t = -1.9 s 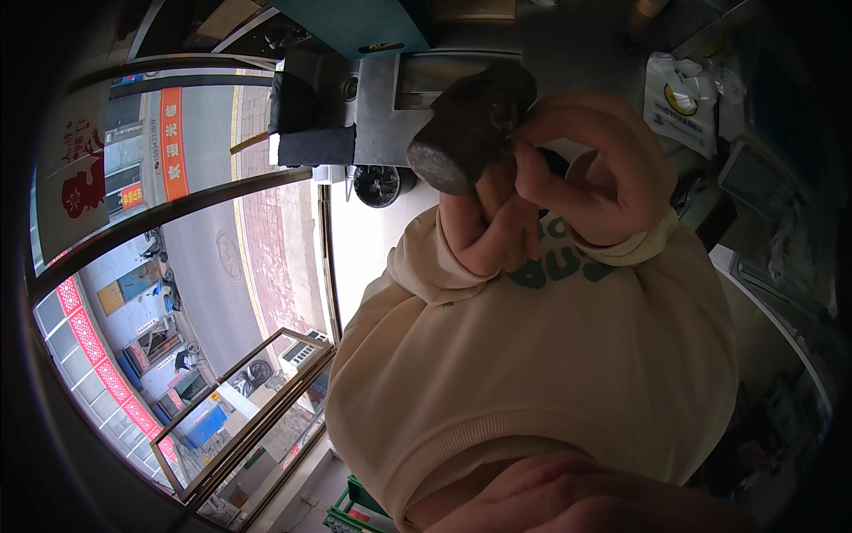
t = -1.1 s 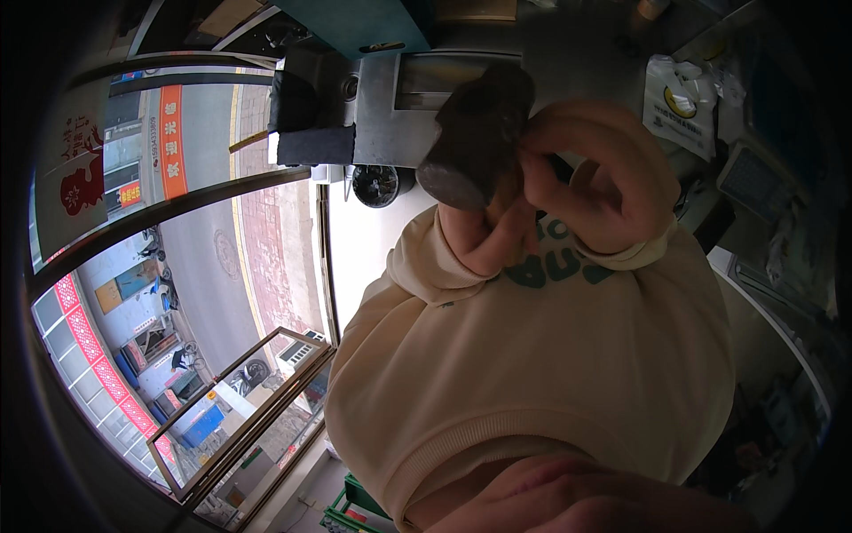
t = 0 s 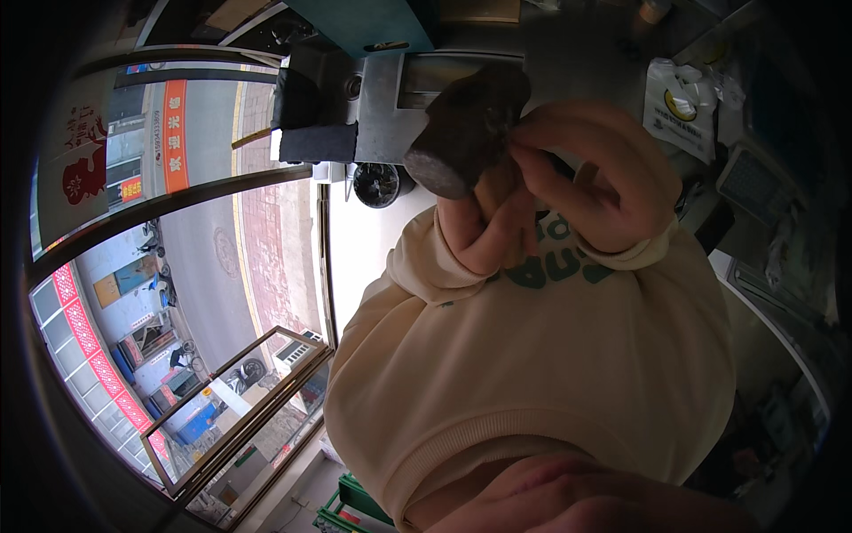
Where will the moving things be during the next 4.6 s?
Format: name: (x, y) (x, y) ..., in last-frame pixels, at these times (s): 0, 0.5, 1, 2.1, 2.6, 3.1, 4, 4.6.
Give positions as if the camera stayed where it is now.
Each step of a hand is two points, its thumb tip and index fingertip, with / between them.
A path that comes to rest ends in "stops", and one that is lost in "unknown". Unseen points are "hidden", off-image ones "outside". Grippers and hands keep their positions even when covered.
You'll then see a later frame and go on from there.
small sledgehammer with wooden handle: (477, 147) (481, 153) (477, 155) (343, 238) (285, 326) (287, 364) (278, 326) (329, 261)
left hand: (507, 202)/(478, 117) (512, 212)/(502, 135) (504, 217)/(493, 133) (356, 248)/(363, 215) (286, 324)/(281, 306) (287, 359)/(283, 346) (279, 320)/(275, 308) (355, 284)/(350, 241)
right hand: (528, 144)/(533, 126) (524, 155)/(539, 127) (529, 155)/(534, 131) (370, 143)/(363, 127) (302, 184)/(301, 178) (301, 177)/(301, 177) (265, 194)/(266, 192) (341, 207)/(315, 207)

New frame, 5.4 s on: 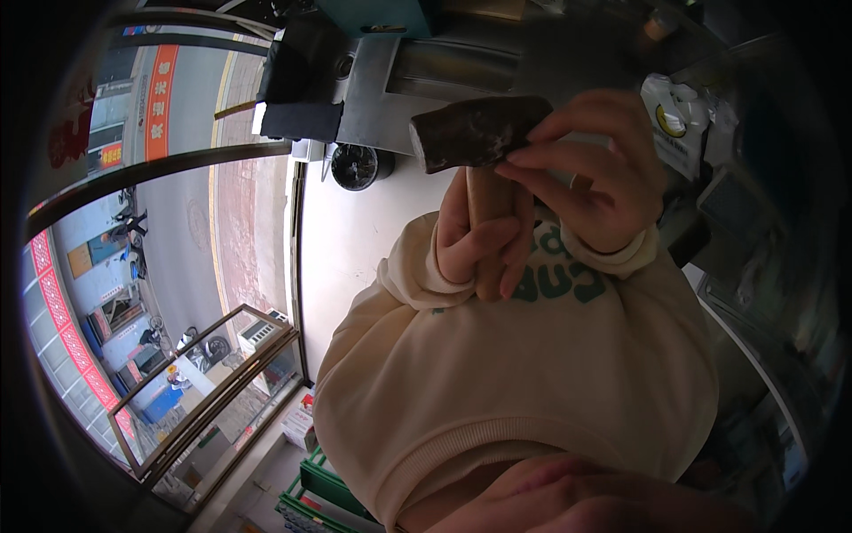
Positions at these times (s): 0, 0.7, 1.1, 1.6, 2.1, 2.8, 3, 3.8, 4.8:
small sledgehammer with wooden handle: (485, 157) (492, 116) (483, 122) (464, 129) (449, 119) (445, 123) (446, 127) (452, 126) (431, 120)
left hand: (498, 221)/(518, 141) (503, 180)/(522, 103) (493, 185)/(511, 113) (478, 188)/(493, 116) (465, 188)/(471, 112) (460, 185)/(469, 116) (462, 185)/(469, 114) (469, 182)/(473, 114) (457, 176)/(471, 125)
right hand: (514, 174)/(526, 150) (516, 128)/(533, 113) (495, 131)/(520, 119) (469, 146)/(492, 130) (461, 137)/(470, 124) (453, 139)/(465, 121) (454, 139)/(472, 123) (464, 135)/(474, 116) (480, 111)/(489, 90)

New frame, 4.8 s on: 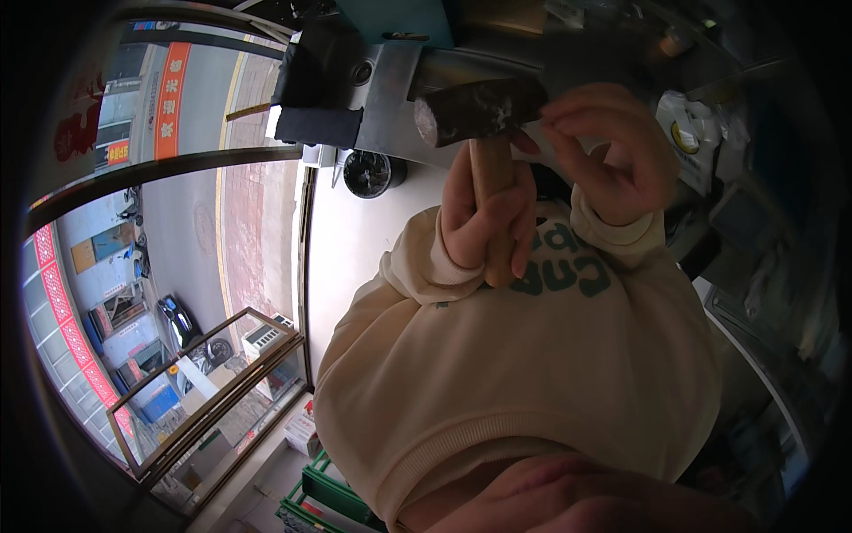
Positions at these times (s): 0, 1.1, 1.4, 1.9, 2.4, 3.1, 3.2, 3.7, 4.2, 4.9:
small sledgehammer with wooden handle: (487, 137) (521, 220) (537, 239) (519, 256) (444, 265) (364, 267) (358, 268) (319, 278) (288, 304) (266, 306)
left hand: (513, 196)/(524, 144) (546, 278)/(535, 206) (563, 294)/(557, 238) (553, 305)/(543, 247) (477, 310)/(468, 244) (393, 304)/(376, 252) (386, 304)/(369, 252) (342, 310)/(333, 268) (307, 324)/(295, 291) (278, 313)/(278, 295)
right hand: (542, 134)/(559, 117) (532, 252)/(547, 244) (553, 266)/(569, 268) (531, 285)/(544, 283) (445, 285)/(440, 291) (350, 285)/(340, 291) (342, 286)/(331, 291) (305, 294)/(290, 299) (272, 316)/(262, 319) (253, 204)/(252, 203)

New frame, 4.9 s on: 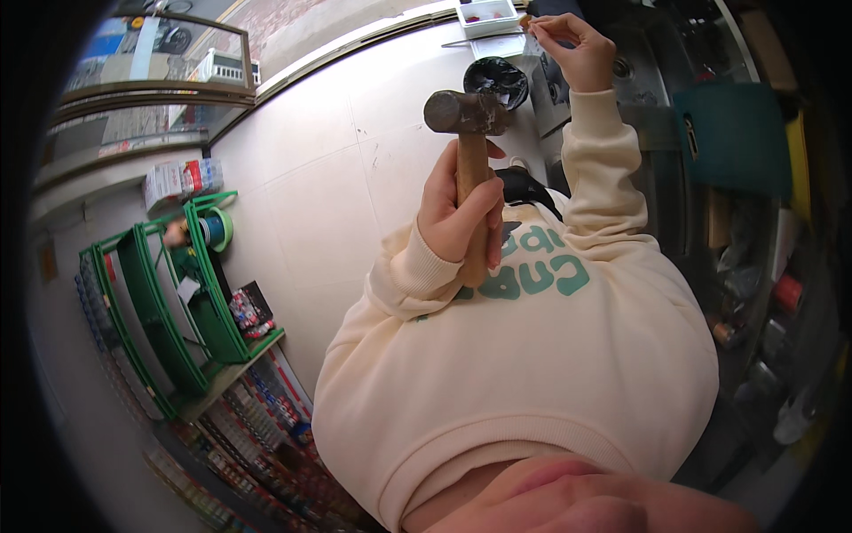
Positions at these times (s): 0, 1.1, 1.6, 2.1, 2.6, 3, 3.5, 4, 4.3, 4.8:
small sledgehammer with wooden handle: (470, 137) (445, 136) (418, 141) (432, 145) (561, 216) (659, 349) (661, 413) (670, 423) (682, 411) (692, 388)
left hand: (498, 184)/(501, 154) (485, 152)/(477, 135) (458, 161)/(453, 139) (460, 175)/(465, 148) (547, 268)/(581, 240) (627, 383)/(655, 366) (636, 436)/(675, 406) (644, 441)/(685, 420) (656, 430)/(696, 407) (667, 413)/(702, 384)
right hand: (538, 29)/(541, 27) (500, 22)/(498, 19) (489, 8)/(501, 10) (527, 23)/(537, 23) (695, 224)/(694, 214) (663, 378)/(686, 393) (666, 432)/(681, 443) (675, 439)/(687, 449) (689, 430)/(701, 441) (702, 409)/(714, 419)

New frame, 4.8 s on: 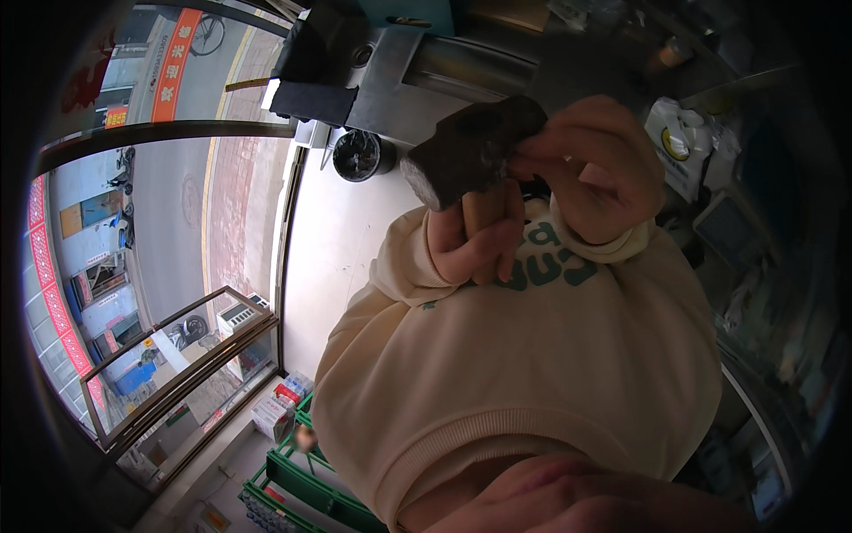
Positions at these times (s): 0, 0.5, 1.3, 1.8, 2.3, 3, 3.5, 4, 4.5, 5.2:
small sledgehammer with wooden handle: (478, 169) (476, 148) (435, 255) (448, 277) (448, 269) (451, 255) (445, 245) (452, 238) (456, 239) (449, 243)
left hand: (499, 229)/(504, 140) (491, 211)/(505, 125) (522, 200)/(510, 158) (503, 193)/(486, 162) (511, 184)/(494, 165) (515, 168)/(500, 161) (516, 158)/(503, 160) (506, 154)/(498, 163) (515, 163)/(501, 180) (514, 175)/(501, 176)
right hand: (518, 161)/(530, 140) (511, 147)/(526, 118) (474, 257)/(482, 230) (487, 299)/(485, 268) (479, 282)/(487, 253) (483, 275)/(491, 241) (478, 251)/(482, 229) (484, 221)/(491, 215) (482, 221)/(493, 216) (475, 260)/(493, 230)

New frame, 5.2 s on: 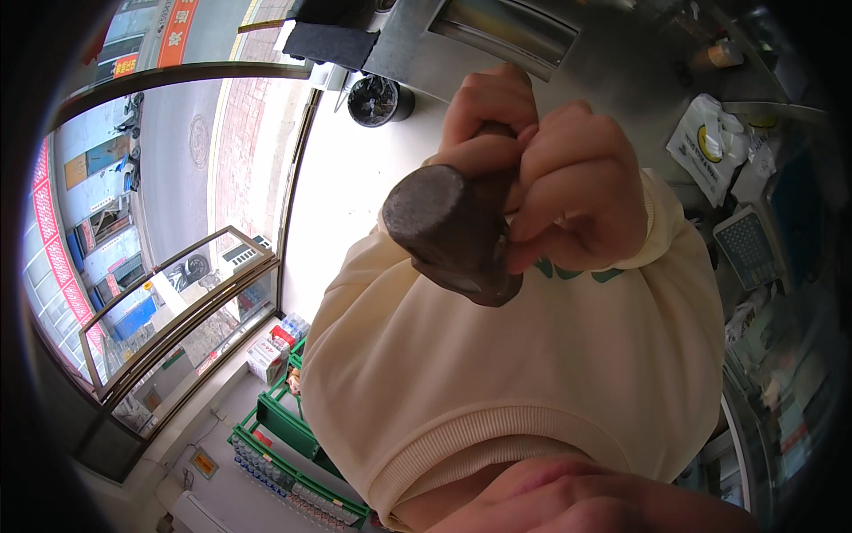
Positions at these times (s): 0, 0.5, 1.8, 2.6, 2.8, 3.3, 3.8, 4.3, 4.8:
small sledgehammer with wooden handle: (463, 224) (462, 222) (460, 230) (463, 244) (468, 245) (466, 247) (464, 240) (449, 231) (454, 225)
left hand: (549, 155)/(536, 155) (526, 155)/(537, 140) (538, 168)/(541, 150) (535, 178)/(536, 169) (544, 155)/(536, 155) (540, 156)/(537, 153) (542, 166)/(537, 157) (546, 149)/(517, 149) (529, 204)/(528, 159)
right hand: (492, 253)/(520, 226) (497, 250)/(522, 222) (492, 253)/(510, 226) (499, 276)/(513, 239) (507, 275)/(525, 244) (511, 260)/(520, 241) (516, 261)/(517, 245) (496, 252)/(508, 233) (496, 247)/(507, 230)

